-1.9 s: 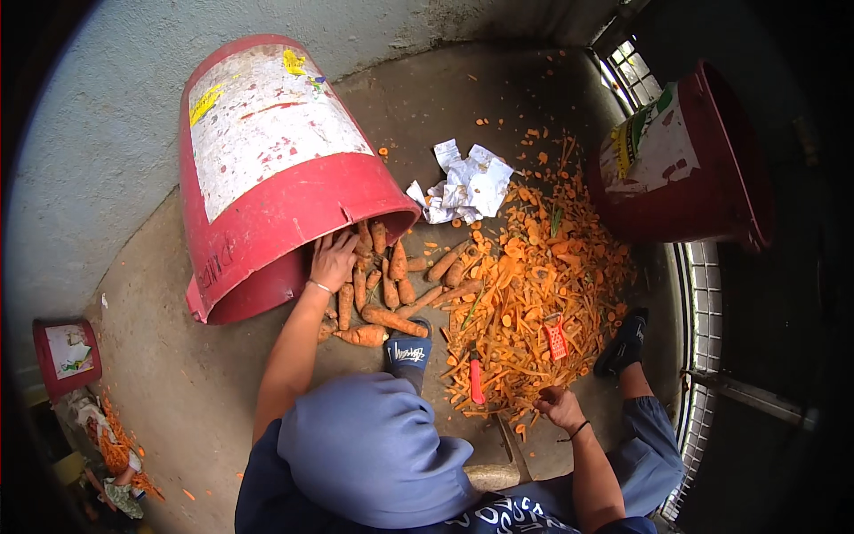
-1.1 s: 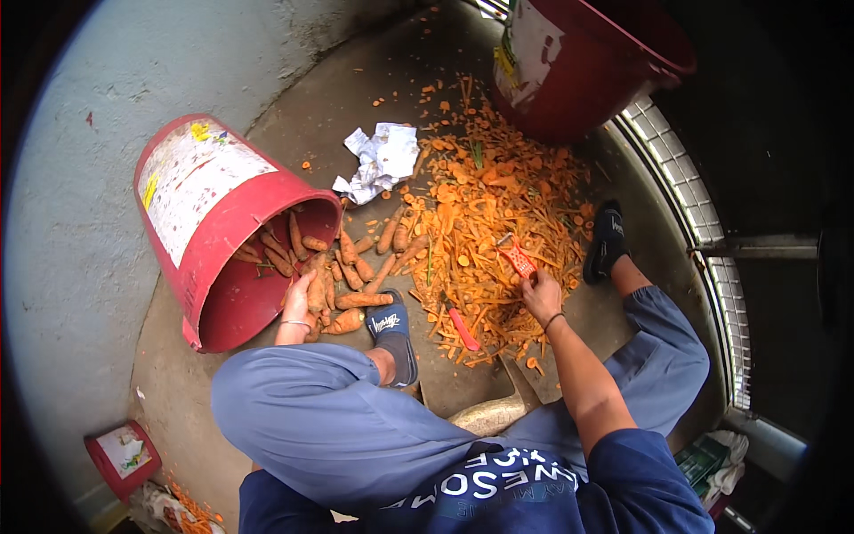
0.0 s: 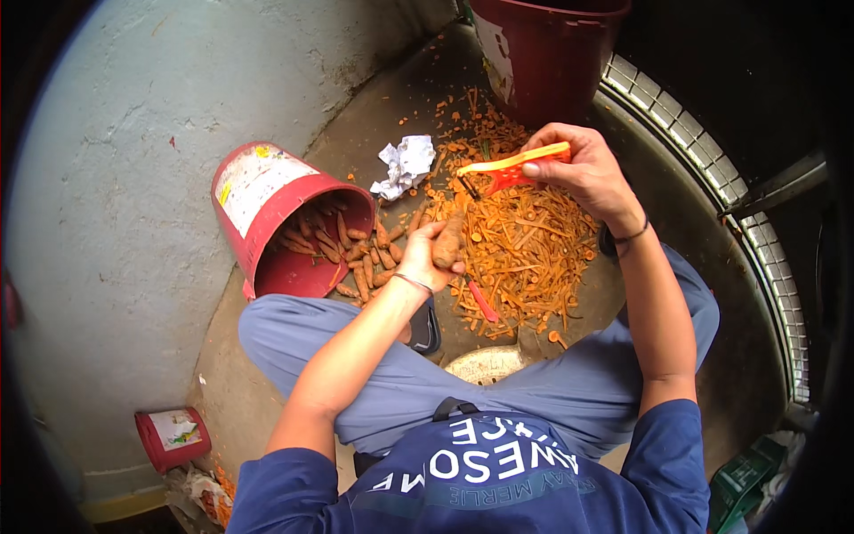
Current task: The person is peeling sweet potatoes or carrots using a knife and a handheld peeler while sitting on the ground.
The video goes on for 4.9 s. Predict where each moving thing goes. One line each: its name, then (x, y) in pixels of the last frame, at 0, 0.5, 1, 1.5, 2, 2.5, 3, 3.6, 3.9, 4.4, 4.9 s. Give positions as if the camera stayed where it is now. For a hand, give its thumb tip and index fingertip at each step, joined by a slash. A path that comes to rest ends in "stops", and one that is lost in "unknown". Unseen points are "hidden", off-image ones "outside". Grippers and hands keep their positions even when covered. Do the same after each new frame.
large tapered carrot: (448, 240) (460, 244) (461, 254) (479, 276) (468, 281) (473, 282) (466, 262) (481, 282) (473, 269) (474, 288) (463, 268)
orange plastic peeler: (514, 166) (510, 229) (496, 244) (569, 186) (504, 250) (537, 215) (497, 265) (567, 196) (506, 260) (529, 237) (510, 263)
left hand: (436, 218)/(450, 219) (454, 218)/(473, 221) (451, 227)/(471, 228) (470, 247)/(489, 257) (468, 245)/(487, 253) (469, 253)/(489, 262) (459, 242)/(480, 245) (477, 261)/(491, 273) (462, 251)/(482, 260) (469, 259)/(487, 272) (457, 251)/(480, 257)
right hand: (523, 171)/(526, 157) (509, 228)/(513, 221) (496, 241)/(500, 235) (565, 184)/(569, 181) (506, 248)/(510, 241) (543, 203)/(546, 199) (502, 258)/(508, 253) (566, 190)/(570, 190) (515, 252)/(519, 245) (532, 229)/(535, 224) (513, 259)/(519, 252)

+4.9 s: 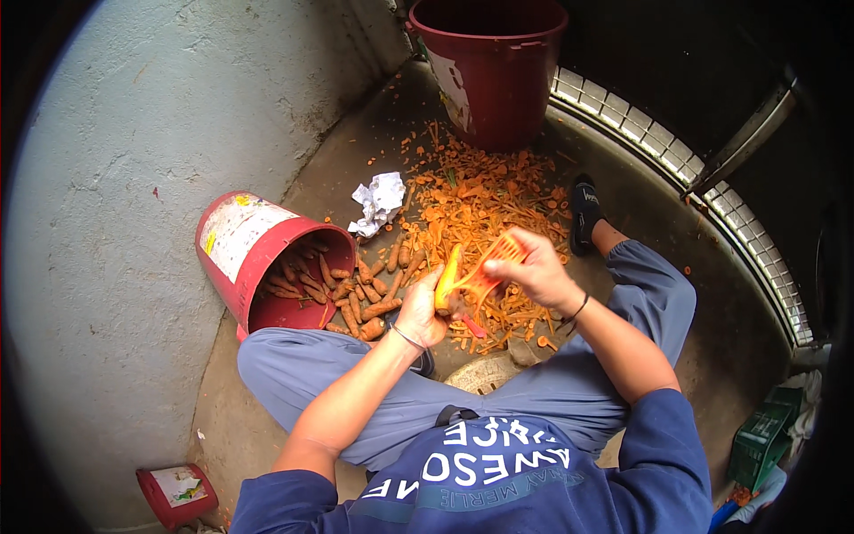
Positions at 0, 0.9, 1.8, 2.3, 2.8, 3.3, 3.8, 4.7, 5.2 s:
large tapered carrot: (448, 280) (455, 282) (466, 295) (455, 282) (468, 292) (458, 283) (469, 295) (478, 301) (459, 287)
orange plastic peeler: (490, 266) (482, 276) (530, 219) (484, 277) (551, 206) (483, 275) (523, 223) (540, 212) (486, 282)
left hand: (441, 265)/(463, 268) (445, 267)/(462, 272) (457, 276)/(470, 284) (447, 269)/(466, 271) (458, 272)/(475, 280) (449, 268)/(470, 268) (459, 274)/(475, 286) (469, 279)/(484, 295) (449, 269)/(468, 273)
right hand: (492, 260)/(496, 255) (483, 270)/(481, 262) (532, 210)/(535, 209) (484, 273)/(486, 266) (547, 199)/(551, 200) (484, 268)/(485, 261) (525, 215)/(528, 214) (543, 207)/(546, 206) (486, 276)/(489, 269)

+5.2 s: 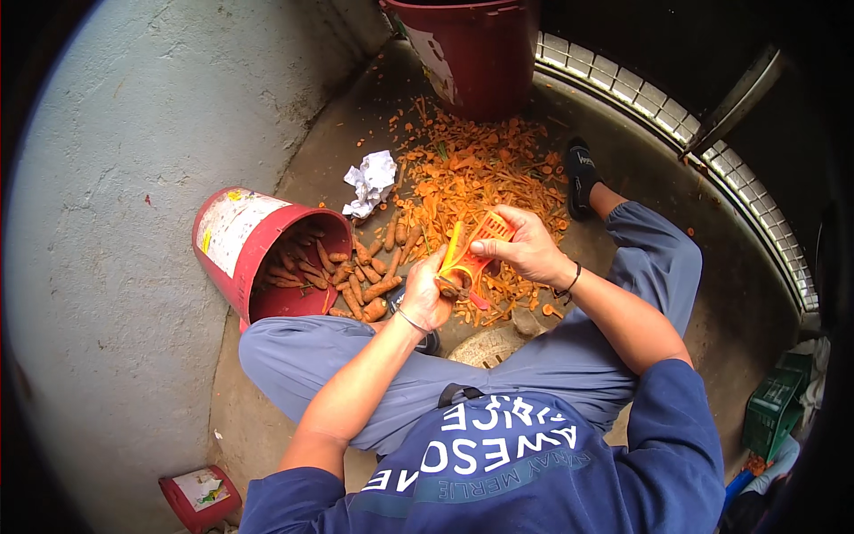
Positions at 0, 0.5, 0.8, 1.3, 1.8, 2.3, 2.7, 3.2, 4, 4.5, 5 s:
large tapered carrot: (451, 258) (475, 273) (449, 259) (454, 270) (457, 268) (465, 270) (459, 277) (462, 273) (466, 276) (449, 257) (464, 274)
orange plastic peeler: (476, 250) (537, 174) (489, 239) (499, 209) (483, 238) (541, 176) (494, 218) (502, 211) (507, 210) (478, 252) (497, 220)
left hand: (439, 240)/(459, 243) (460, 253)/(478, 263) (438, 244)/(461, 248) (442, 246)/(463, 256) (449, 249)/(471, 256) (453, 250)/(472, 265) (446, 251)/(471, 256) (448, 252)/(470, 261) (453, 257)/(472, 264) (437, 246)/(458, 248) (452, 249)/(470, 263)
right hand: (475, 243)/(479, 236) (533, 166)/(539, 167) (488, 234)/(494, 226) (499, 204)/(503, 200) (483, 231)/(485, 226) (537, 169)/(544, 169) (495, 213)/(499, 208) (500, 205)/(505, 202) (505, 204)/(508, 199) (478, 246)/(483, 240) (496, 212)/(501, 208)

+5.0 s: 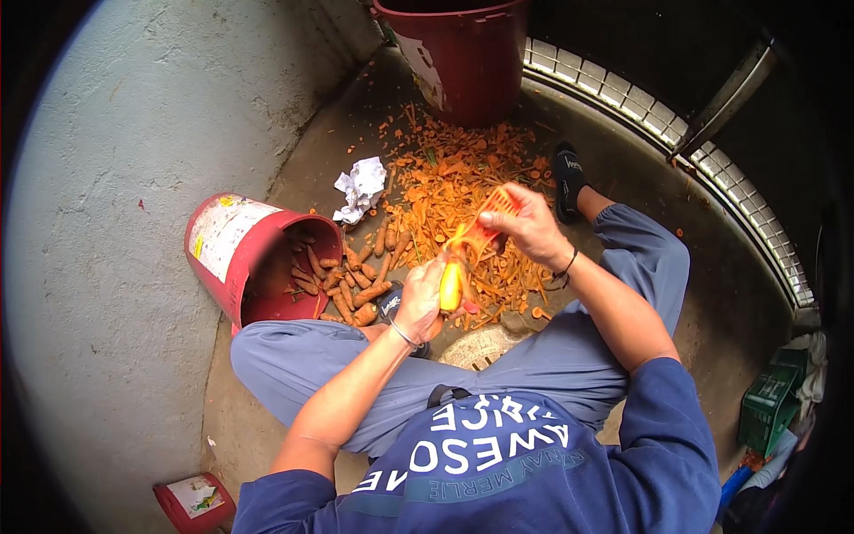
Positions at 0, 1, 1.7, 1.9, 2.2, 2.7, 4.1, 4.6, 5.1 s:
large tapered carrot: (452, 276) (454, 274) (443, 266) (452, 270) (445, 264) (411, 237) (379, 232) stops
orange plastic peeler: (484, 223) (495, 202) (470, 239) (496, 195) (522, 177) (477, 241) stops
red-handled knife: (470, 307) (470, 307) (470, 307) (470, 307) (470, 307) (470, 307) (440, 291) (387, 170) (307, 222)
left hand: (440, 252)/(458, 265) (444, 256)/(463, 263) (430, 251)/(452, 257) (438, 255)/(459, 263) (433, 251)/(457, 254) (395, 226)/(423, 221) (368, 242)/(379, 216) (368, 232)/(383, 213) (373, 250)/(382, 220)
right hand: (483, 214)/(487, 211) (494, 191)/(502, 189) (467, 235)/(470, 229) (495, 184)/(502, 185) (526, 165)/(532, 170) (510, 261)/(530, 253) (465, 304)/(465, 294) (437, 186)/(447, 195) (408, 225)/(447, 218)

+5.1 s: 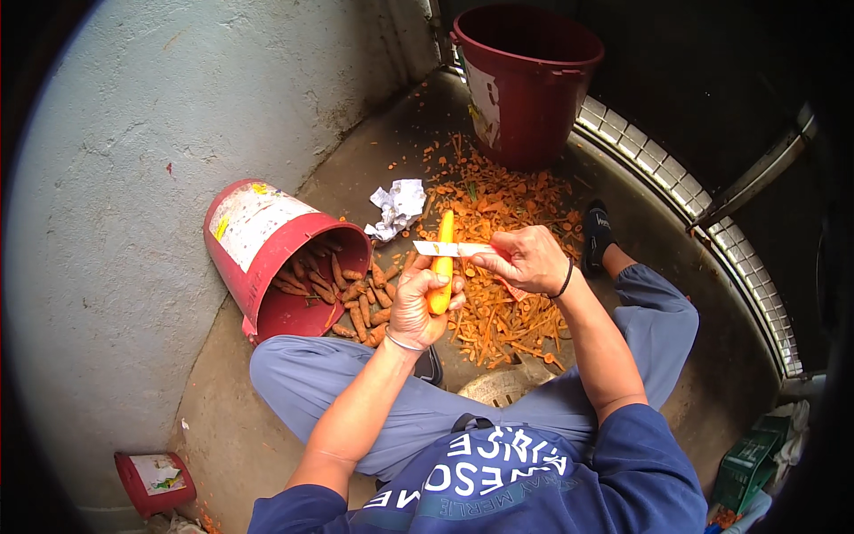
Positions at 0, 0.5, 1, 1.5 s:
red-handled knife: (460, 250) (522, 177) (496, 238) (501, 241)
left hand: (440, 279)/(450, 250) (437, 273)/(445, 238) (457, 279)/(450, 247) (440, 303)/(444, 258)
right hand: (478, 260)/(510, 261) (539, 194)/(533, 218) (498, 249)/(522, 262) (501, 244)/(525, 262)

